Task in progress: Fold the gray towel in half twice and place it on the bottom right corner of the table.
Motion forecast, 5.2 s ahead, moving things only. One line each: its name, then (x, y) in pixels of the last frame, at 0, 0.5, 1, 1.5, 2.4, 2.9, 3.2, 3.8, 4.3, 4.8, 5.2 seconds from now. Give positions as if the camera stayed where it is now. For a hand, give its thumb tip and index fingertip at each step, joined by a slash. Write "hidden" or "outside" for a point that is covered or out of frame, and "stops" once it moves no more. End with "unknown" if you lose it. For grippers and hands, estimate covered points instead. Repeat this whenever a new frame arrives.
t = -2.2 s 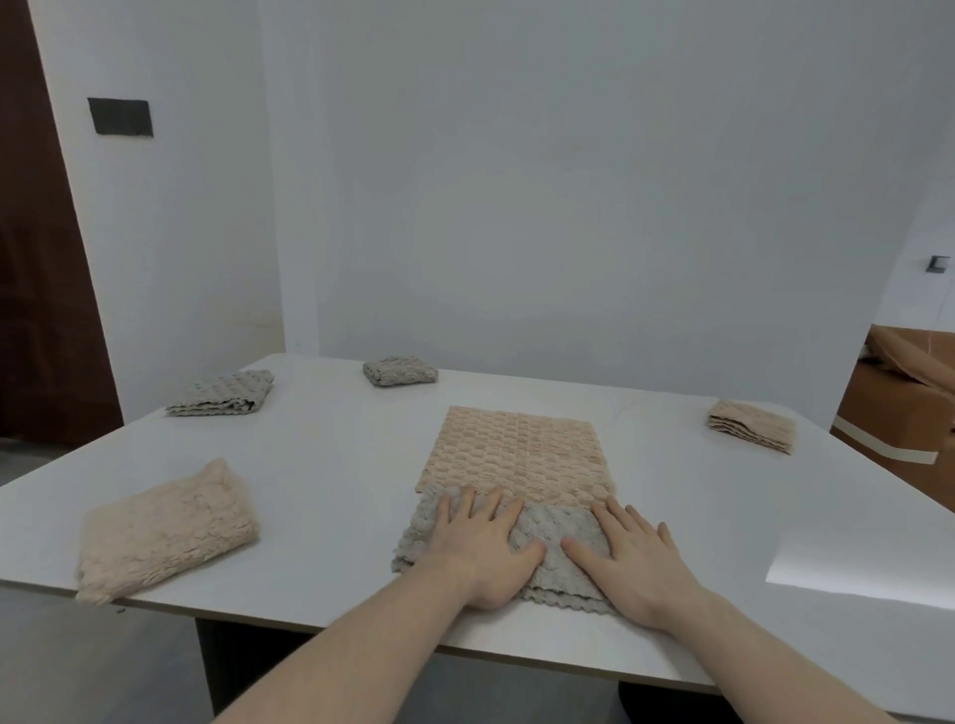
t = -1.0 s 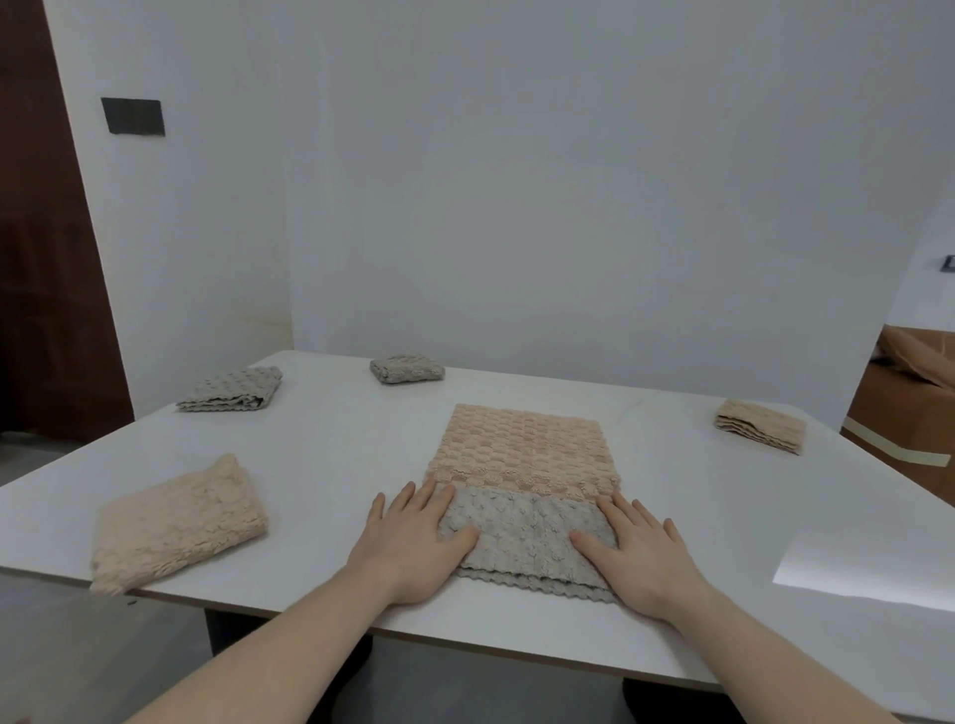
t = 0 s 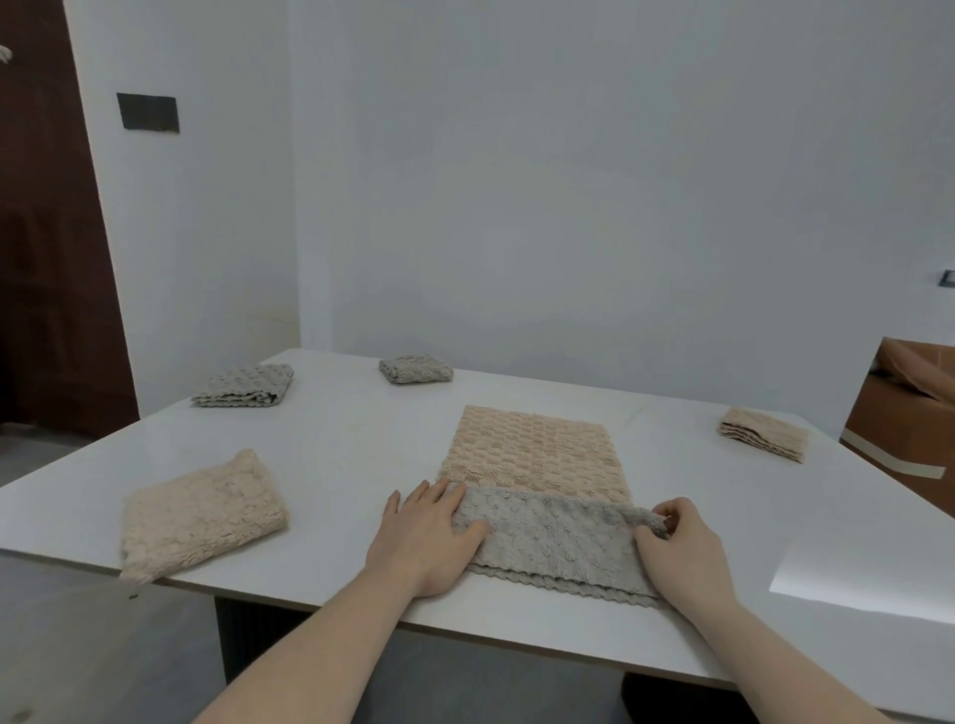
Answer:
gray textured towel: (555, 543) (561, 537) (514, 530) (518, 527) (507, 529) (505, 528) (502, 528) (501, 528) (501, 524) (497, 511) (533, 466)
left hand: (481, 513)/(462, 474) (472, 513)/(465, 479) (474, 496)/(475, 504) (479, 508)/(475, 517) (493, 520)/(496, 478) (488, 526)/(478, 477) (488, 523)/(469, 476) (486, 517)/(450, 477) (465, 503)/(448, 497) (458, 512)/(458, 482) (478, 467)/(477, 446)
right hand: (644, 531)/(651, 521) (630, 487)/(652, 465) (523, 464)/(539, 442) (565, 500)/(562, 482) (526, 532)/(530, 485) (523, 537)/(536, 491) (524, 536)/(538, 491) (525, 535)/(545, 493) (533, 521)/(554, 498) (525, 530)/(535, 499) (581, 479)/(586, 455)

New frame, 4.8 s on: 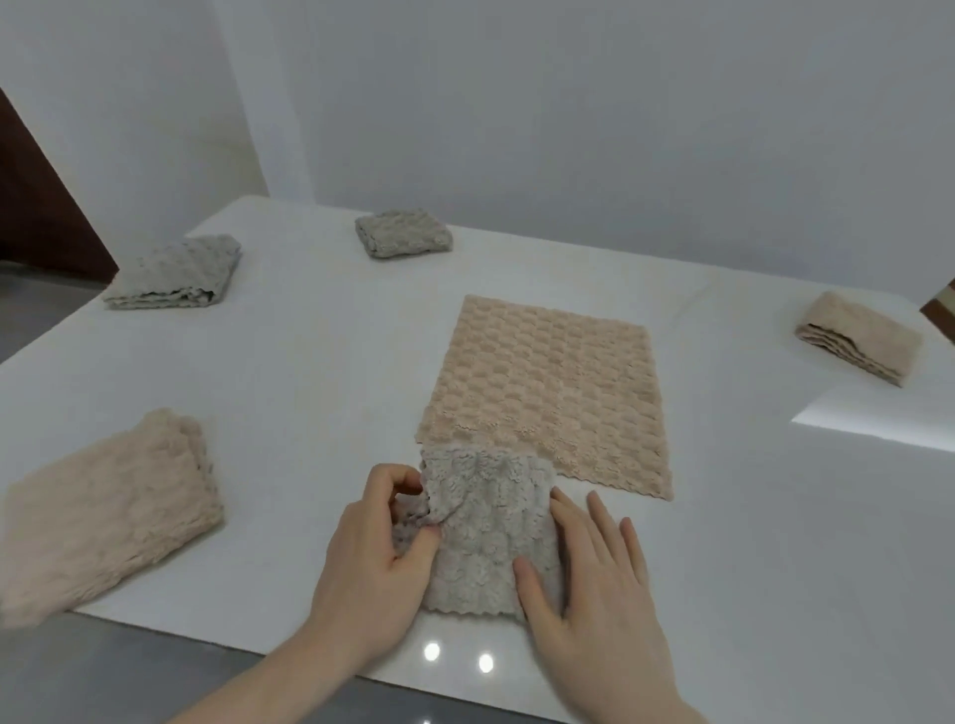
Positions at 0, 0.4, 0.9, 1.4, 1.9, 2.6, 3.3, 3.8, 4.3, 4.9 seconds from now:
gray textured towel: (483, 528) (539, 532) (907, 534) outside outside outside outside outside outside outside
small folded beige towel: (859, 337) (859, 337) (859, 337) (859, 337) (859, 337) (859, 337) (859, 337) (859, 337) (831, 321) (818, 295)
left hand: (431, 525)/(430, 494) (443, 549)/(442, 519) (656, 588)/(660, 545) outside outside outside outside outside outside outside
right hand: (518, 562)/(537, 497) (604, 585)/(617, 501) outside/(881, 551) outside outside outside outside outside (914, 335)/(860, 305) outside/(896, 311)

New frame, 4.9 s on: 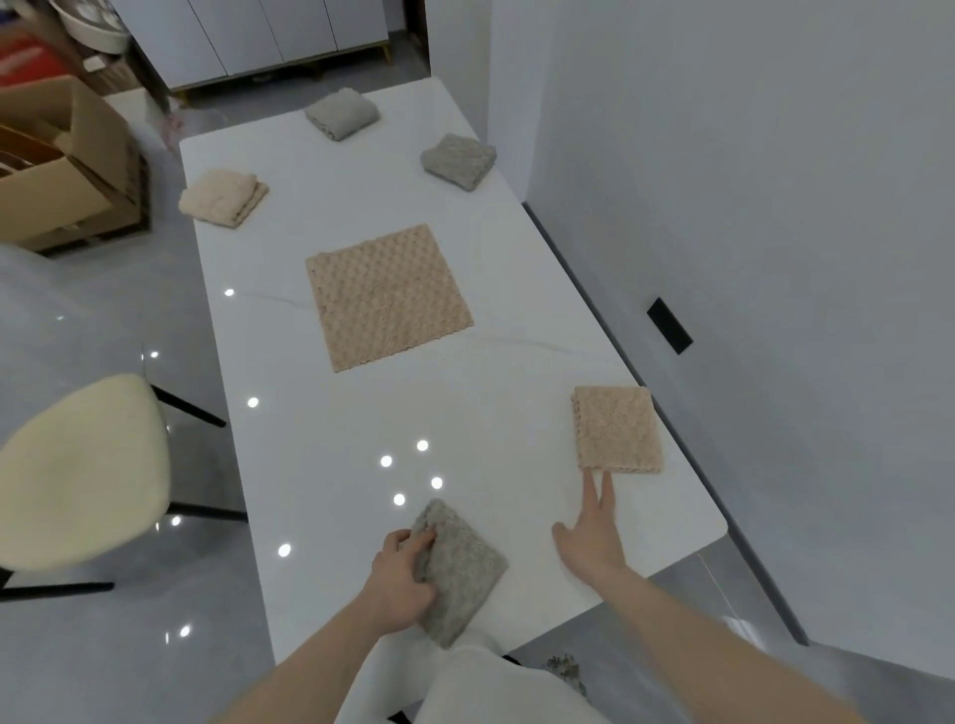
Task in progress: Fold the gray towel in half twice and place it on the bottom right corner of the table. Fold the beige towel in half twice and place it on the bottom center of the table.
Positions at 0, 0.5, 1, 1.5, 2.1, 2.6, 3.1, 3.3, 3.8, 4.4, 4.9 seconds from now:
left hand: (430, 590)/(431, 533) (409, 614)/(427, 549) (419, 606)/(447, 550) (414, 622)/(452, 557) (376, 629)/(424, 559) (284, 629)/(329, 563) (249, 597)/(291, 544) (246, 555)/(288, 509) (212, 421)/(257, 399) (148, 356)/(194, 334) (218, 269)/(258, 261)
right hand: (560, 522)/(588, 467) (481, 577)/(500, 541) (522, 568)/(519, 556) (500, 630)/(490, 557) (505, 634)/(489, 554) (417, 661)/(440, 587) (395, 683)/(422, 615) (373, 647)/(405, 595) (281, 522)/(322, 488) (226, 468)/(269, 432) (258, 362)/(301, 346)

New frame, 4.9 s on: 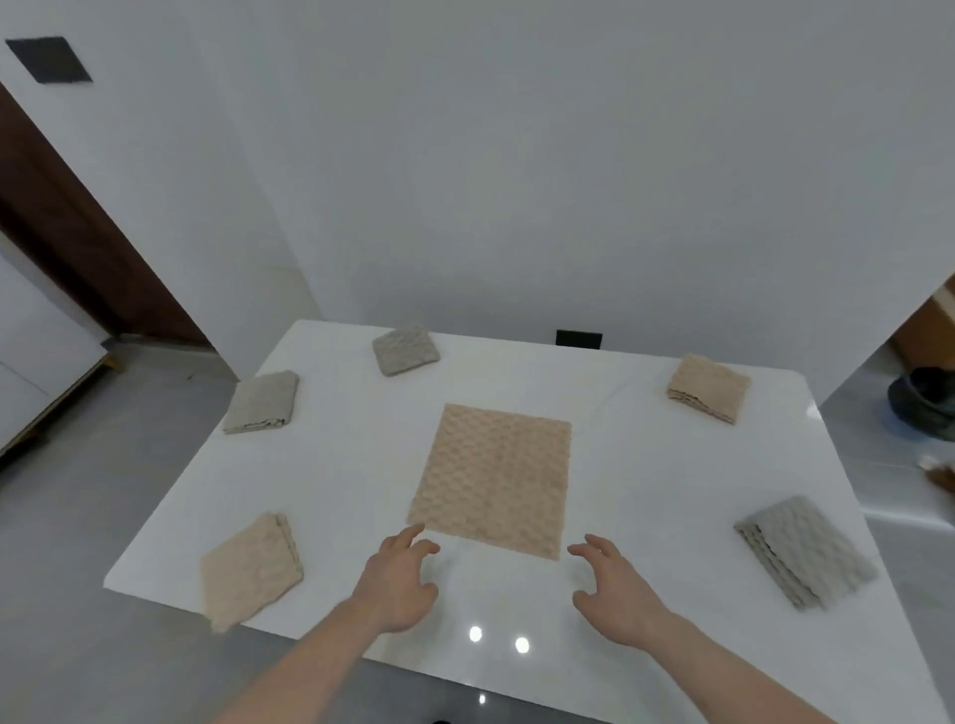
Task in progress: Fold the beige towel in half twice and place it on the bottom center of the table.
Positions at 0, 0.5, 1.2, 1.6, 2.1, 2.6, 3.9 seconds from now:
beige textured towel: (495, 478) (495, 478) (496, 482) (495, 482) (493, 491) (479, 548) (492, 560)
left hand: (429, 582)/(436, 540) (415, 553)/(431, 526) (431, 547)/(441, 519) (424, 549)/(425, 541) (415, 546)/(422, 543) (375, 598)/(386, 589) (393, 544)/(400, 541)
right hand: (580, 590)/(571, 544) (531, 570)/(537, 533) (527, 553)/(518, 542) (536, 560)/(529, 549) (534, 571)/(526, 565) (532, 634)/(524, 637) (554, 576)/(540, 575)

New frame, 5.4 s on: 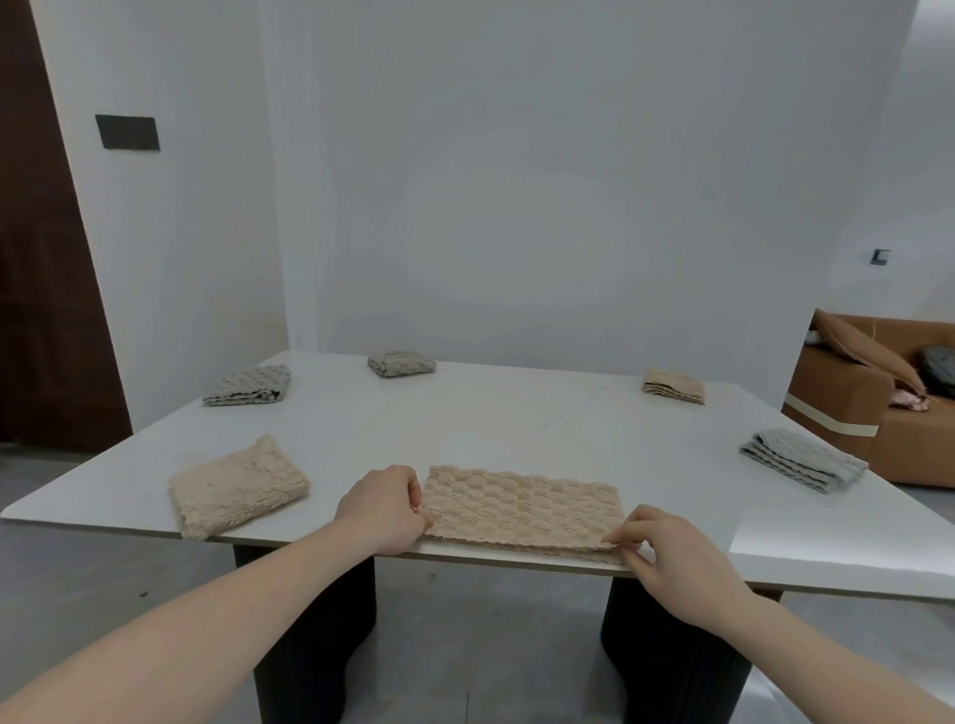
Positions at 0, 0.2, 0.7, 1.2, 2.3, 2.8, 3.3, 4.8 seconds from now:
beige textured towel: (522, 509) (521, 513) (518, 510) (528, 501) (492, 485) (473, 487) (470, 484) (477, 462)
left hand: (431, 512)/(416, 502) (430, 516)/(417, 506) (539, 511)/(532, 477) (509, 483)/(492, 456) (441, 470)/(452, 467) (459, 462)/(457, 480) (450, 476)/(444, 473) (456, 484)/(465, 449)
right hand: (618, 548)/(604, 547) (617, 554)/(601, 554) (562, 502)/(573, 476) (563, 496)/(582, 467) (528, 423)/(540, 415) (487, 456)/(485, 438) (500, 487)/(504, 455) (495, 486)/(512, 446)

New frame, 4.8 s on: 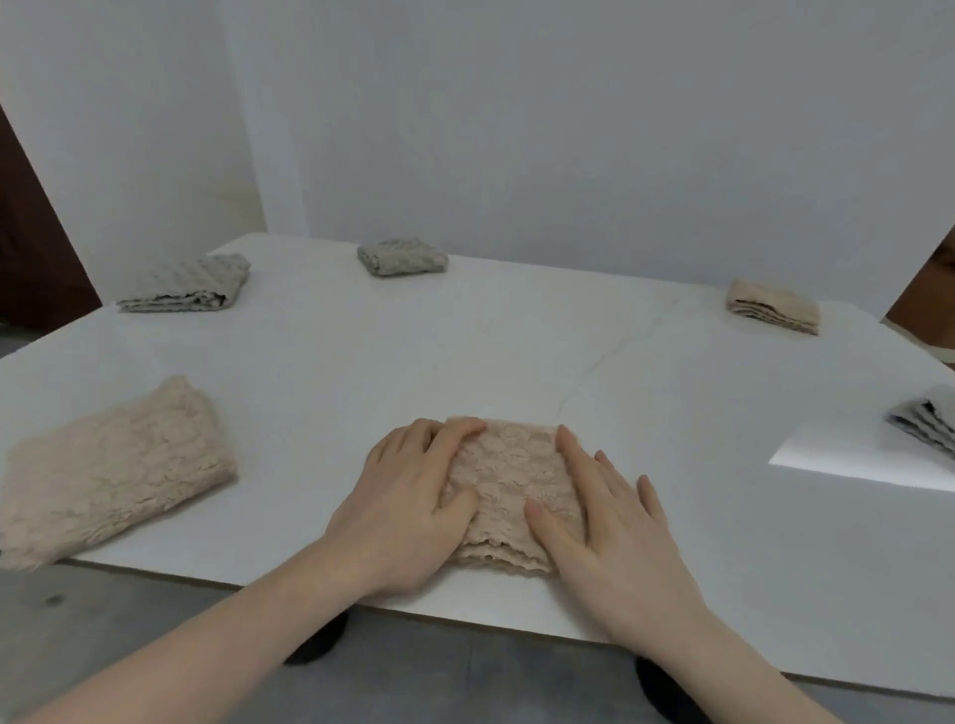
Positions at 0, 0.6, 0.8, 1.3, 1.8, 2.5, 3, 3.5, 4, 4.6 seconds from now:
beige textured towel: (509, 491) (516, 513) (526, 512) (633, 504) (775, 498) (774, 516) (779, 506) (790, 494) stops
left hand: (469, 483)/(485, 421) (451, 486)/(493, 450) (443, 483)/(502, 438) (562, 472)/(623, 417) (758, 473)/(782, 427) (814, 522)/(747, 473) (554, 489)/(526, 424) (133, 515)/(171, 444) (14, 519)/(46, 431) outside
right hand: (534, 498)/(564, 422) (565, 485)/(589, 421) (602, 454)/(587, 435) (716, 415)/(715, 407) (860, 411)/(831, 399) (894, 485)/(799, 442) (795, 435)/(734, 417) (456, 421)/(440, 363) (404, 412)/(399, 347) (259, 412)/(302, 362)

